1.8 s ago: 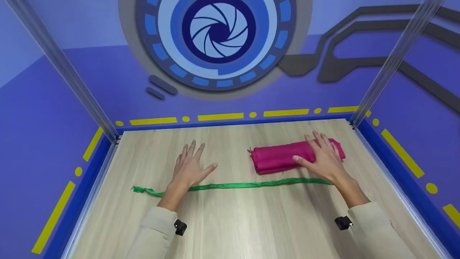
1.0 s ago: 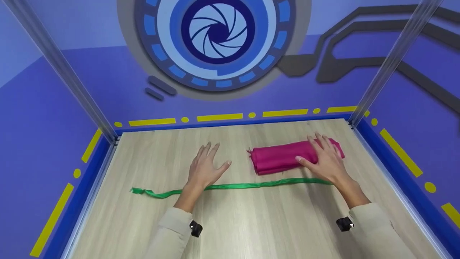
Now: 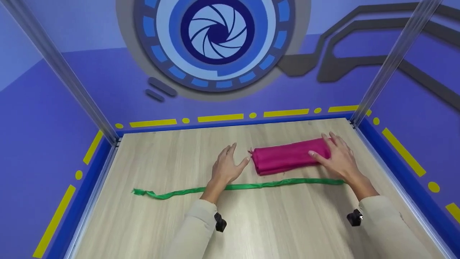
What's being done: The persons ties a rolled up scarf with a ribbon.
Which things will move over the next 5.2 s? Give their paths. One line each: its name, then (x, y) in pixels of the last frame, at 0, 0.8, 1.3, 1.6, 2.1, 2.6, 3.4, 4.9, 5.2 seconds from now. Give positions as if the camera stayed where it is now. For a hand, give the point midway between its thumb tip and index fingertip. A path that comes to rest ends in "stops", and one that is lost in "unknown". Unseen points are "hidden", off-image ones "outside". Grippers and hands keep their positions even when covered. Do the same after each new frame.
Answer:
rolled pink scarf: (295, 155) (295, 155) (296, 155) (296, 155) (296, 156) (295, 156) (295, 158) (261, 152) (256, 155)
left hand: (244, 153) (253, 161) (260, 162) (261, 158) (259, 160) (259, 160) (258, 158) (224, 148) (218, 150)
right hand: (319, 146) (328, 147) (332, 150) (333, 152) (336, 154) (335, 156) (335, 158) (302, 150) (297, 153)

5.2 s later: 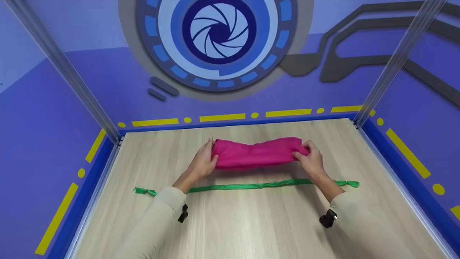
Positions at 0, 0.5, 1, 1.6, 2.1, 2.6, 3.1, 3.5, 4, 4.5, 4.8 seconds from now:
rolled pink scarf: (257, 155) (251, 162) stops
left hand: (219, 150) (214, 159) (211, 162) (214, 156) (215, 157) stops
right hand: (299, 153) (289, 161) (289, 164) (293, 169) stops

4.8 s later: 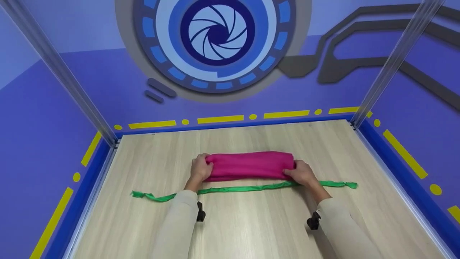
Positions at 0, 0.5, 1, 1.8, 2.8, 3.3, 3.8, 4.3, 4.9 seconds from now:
rolled pink scarf: (250, 165) (250, 166) (250, 166) (250, 166) (249, 165) (249, 158) (250, 158) (254, 159) (261, 165)
left hand: (214, 162) (214, 161) (214, 161) (214, 162) (212, 161) (210, 157) (213, 163) (217, 169) (226, 180)
right hand: (289, 170) (289, 171) (288, 172) (289, 171) (289, 165) (290, 155) (294, 148) (296, 144) (300, 143)

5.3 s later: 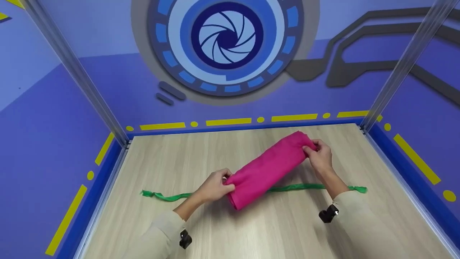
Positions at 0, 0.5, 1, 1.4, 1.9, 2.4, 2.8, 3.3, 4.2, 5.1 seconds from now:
rolled pink scarf: (270, 170) (272, 177) (274, 183) (273, 189) (272, 193) (272, 195) (272, 195) (272, 195) (272, 190) (267, 189)
left hand: (236, 186) (241, 198) (244, 207) (247, 212) (246, 215) (245, 215) (248, 212) (248, 214) (256, 220) (262, 226)
right hand: (307, 147) (306, 149) (304, 151) (302, 155) (300, 160) (302, 165) (301, 168) (302, 168) (293, 152) (279, 146)

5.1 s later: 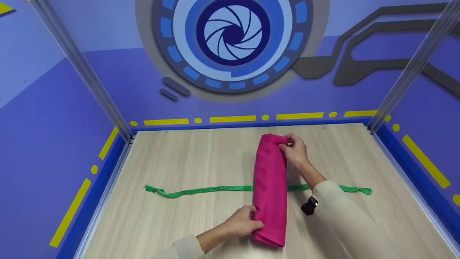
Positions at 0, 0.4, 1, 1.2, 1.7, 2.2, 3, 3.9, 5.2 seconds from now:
left hand: (264, 225) (265, 227) (262, 228) (262, 228) (262, 227) (259, 227) (255, 227) (242, 197) (232, 189)
right hand: (283, 145) (281, 146) (274, 147) (274, 148) (274, 153) (277, 158) (279, 161) (287, 164) (295, 176)

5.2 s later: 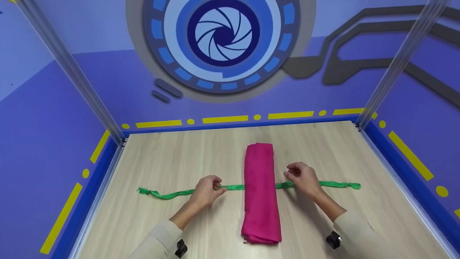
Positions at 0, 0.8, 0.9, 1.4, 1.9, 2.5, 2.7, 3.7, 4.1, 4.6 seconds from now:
left hand: (227, 188) (222, 192) (222, 193) (222, 190) (221, 191) (223, 188) (225, 184) (239, 170) (243, 165) (251, 165)
right hand: (288, 173) (295, 183) (296, 184) (299, 187) (298, 187) (295, 179) (293, 176) (284, 171) (281, 168) (277, 165)

